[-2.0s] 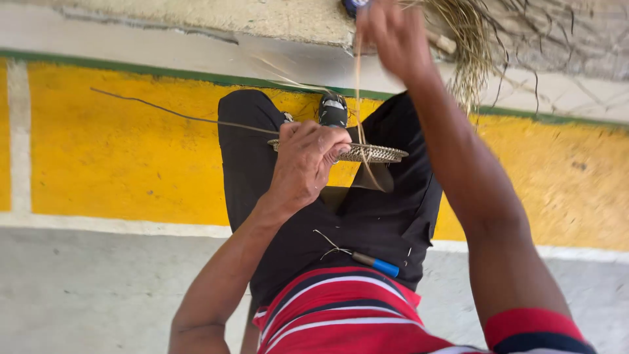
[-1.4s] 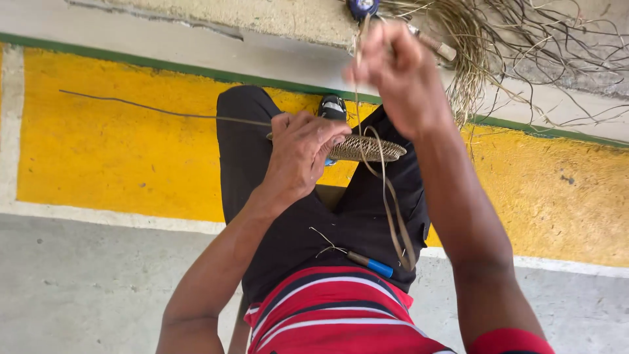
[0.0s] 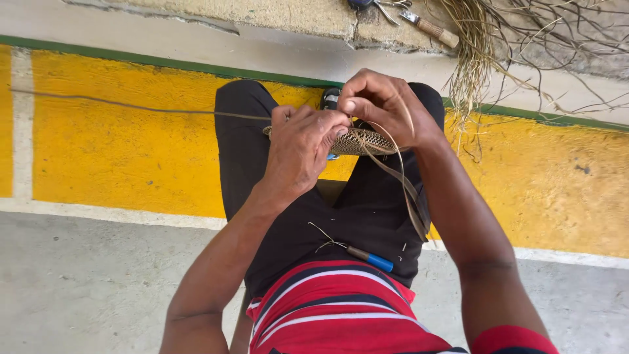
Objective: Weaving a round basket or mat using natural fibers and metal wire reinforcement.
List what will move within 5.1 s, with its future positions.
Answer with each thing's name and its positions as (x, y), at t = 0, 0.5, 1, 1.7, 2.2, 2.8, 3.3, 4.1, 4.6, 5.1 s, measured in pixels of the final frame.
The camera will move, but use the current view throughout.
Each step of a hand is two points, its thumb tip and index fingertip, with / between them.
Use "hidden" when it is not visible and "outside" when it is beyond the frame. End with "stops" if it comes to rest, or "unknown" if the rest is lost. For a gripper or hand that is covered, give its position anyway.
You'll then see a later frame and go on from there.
round woven basket: (334, 140) (336, 145) (343, 143) (346, 135) (346, 138) (342, 140) (333, 148) stops
light tan fiber strand: (403, 177) (380, 152) (371, 196) (408, 216) (403, 227) (397, 240) (430, 311) (409, 229) (397, 224) (384, 222)
left hand: (343, 132)/(348, 124) (345, 135)/(348, 127) (345, 135)/(351, 120) (351, 120)/(350, 116) (339, 128)/(358, 113) (342, 136)/(358, 117) (356, 137)/(380, 127) (352, 123)/(374, 106) (350, 121)/(364, 100) (346, 125)/(365, 97)
right hand: (346, 105)/(346, 104) (345, 82)/(341, 92) (344, 46)/(334, 41) outside unknown

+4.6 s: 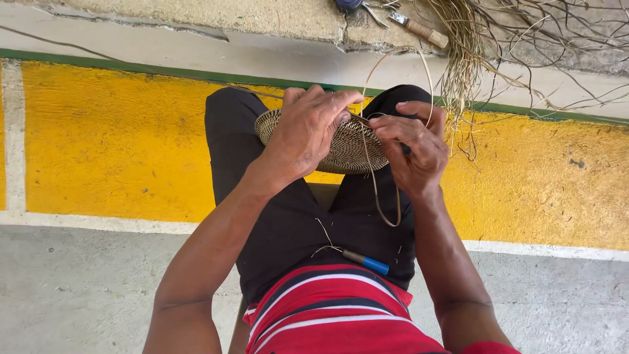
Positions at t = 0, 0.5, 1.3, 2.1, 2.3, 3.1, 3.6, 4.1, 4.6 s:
round woven basket: (326, 141) (327, 141) (328, 146) (323, 154) (327, 155) (326, 149) (326, 147) (328, 147) (330, 151)
light tan fiber strand: (393, 222) (381, 220) (396, 229) (380, 200) (399, 165) (416, 170) (408, 140) (416, 207) (566, 237)
left hand: (346, 118)/(360, 96) (342, 122)/(361, 94) (349, 128)/(349, 121) (339, 160)/(343, 150) (339, 153)/(348, 140) (339, 148)/(364, 133) (346, 146)/(366, 135) (348, 144)/(369, 134) (347, 145)/(363, 132)
right hand: (376, 132)/(380, 134) (362, 133)/(365, 125) (365, 140)/(368, 130) (352, 142)/(353, 139) (373, 89)/(371, 93) (380, 132)/(374, 137) (397, 7)/(389, 35) (402, 5)/(388, 25) (475, 85)/(463, 58)

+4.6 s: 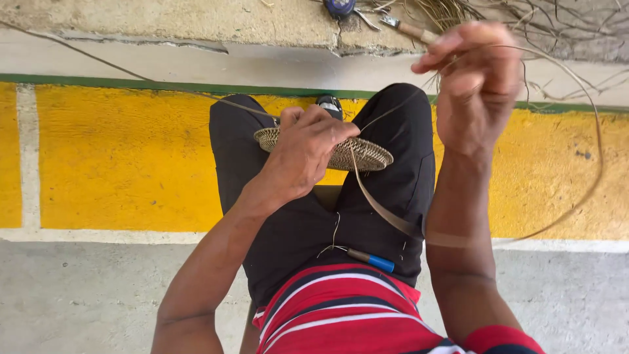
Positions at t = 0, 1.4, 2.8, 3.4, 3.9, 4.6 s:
light tan fiber strand: (560, 218) (493, 298) (397, 219) (379, 216) (378, 217) (390, 191)
left hand: (341, 142)/(356, 128) (340, 142)/(361, 126) (335, 120)/(343, 104) (339, 119)/(337, 107) (340, 120)/(336, 111) (338, 141)/(337, 132)
right hand: (461, 74)/(447, 48) (378, 73)/(369, 80) (366, 138)/(373, 137) (356, 129)/(359, 126) (352, 128)/(356, 122) (355, 133)/(354, 134)

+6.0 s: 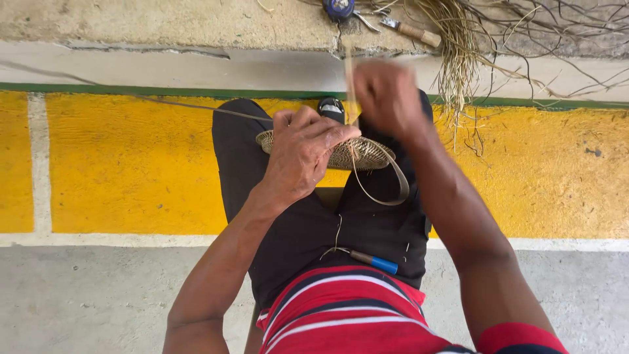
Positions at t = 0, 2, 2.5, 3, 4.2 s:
light tan fiber strand: (401, 187) (422, 181) (400, 228) (378, 221) (410, 128)
left hand: (335, 141)/(356, 126) (334, 120)/(357, 107) (335, 119)/(342, 96) (337, 120)/(339, 107) (346, 132)/(349, 126)
right hand: (357, 67)/(372, 86) outside (362, 133)/(370, 126) (353, 130)/(358, 124) (374, 102)/(370, 109)

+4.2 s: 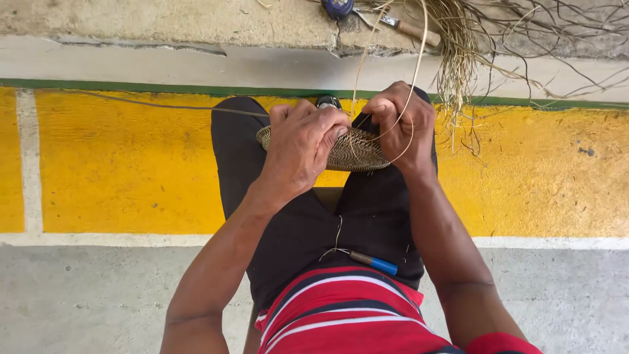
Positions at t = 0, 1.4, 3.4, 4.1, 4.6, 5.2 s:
light tan fiber strand: (409, 128) (406, 192) hidden (374, 218) (373, 222) (396, 193)
left hand: (345, 131)/(348, 126) (337, 138)/(356, 128) (330, 125)/(347, 106) (331, 117)/(333, 106) (335, 118)/(334, 107) (339, 123)/(340, 116)
right hand: (373, 102)/(369, 109) (362, 12)/(365, 32) unknown

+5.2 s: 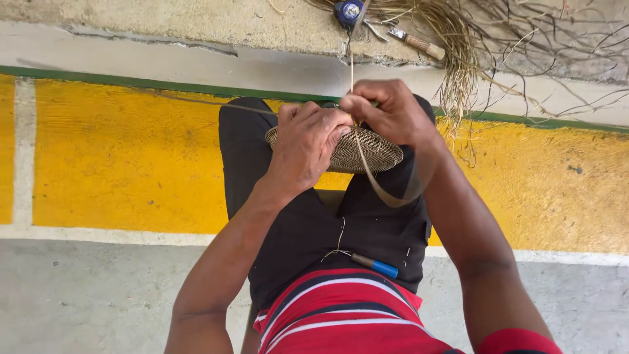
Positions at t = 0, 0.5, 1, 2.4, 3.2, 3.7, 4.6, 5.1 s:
round woven basket: (334, 148) (336, 148) (313, 173) (312, 168) (328, 148) (333, 150) (333, 147) (334, 142)
light tan fiber strand: (398, 202) (395, 176) (371, 239) (371, 224) (408, 136) (401, 158) (372, 126) hidden
left hand: (347, 131)/(348, 124) (344, 135)/(344, 123) (300, 198)/(303, 182) (343, 190)/(317, 178) (350, 134)/(350, 127) (347, 137)/(369, 125) (341, 130)/(362, 120) (343, 120)/(356, 111)
right hand: (348, 96)/(347, 102) (368, 117)/(365, 114) (362, 196)/(357, 183) (368, 190)/(355, 180) (373, 103)/(368, 117) (392, 123)/(384, 132) (365, 100)/(359, 92) outside

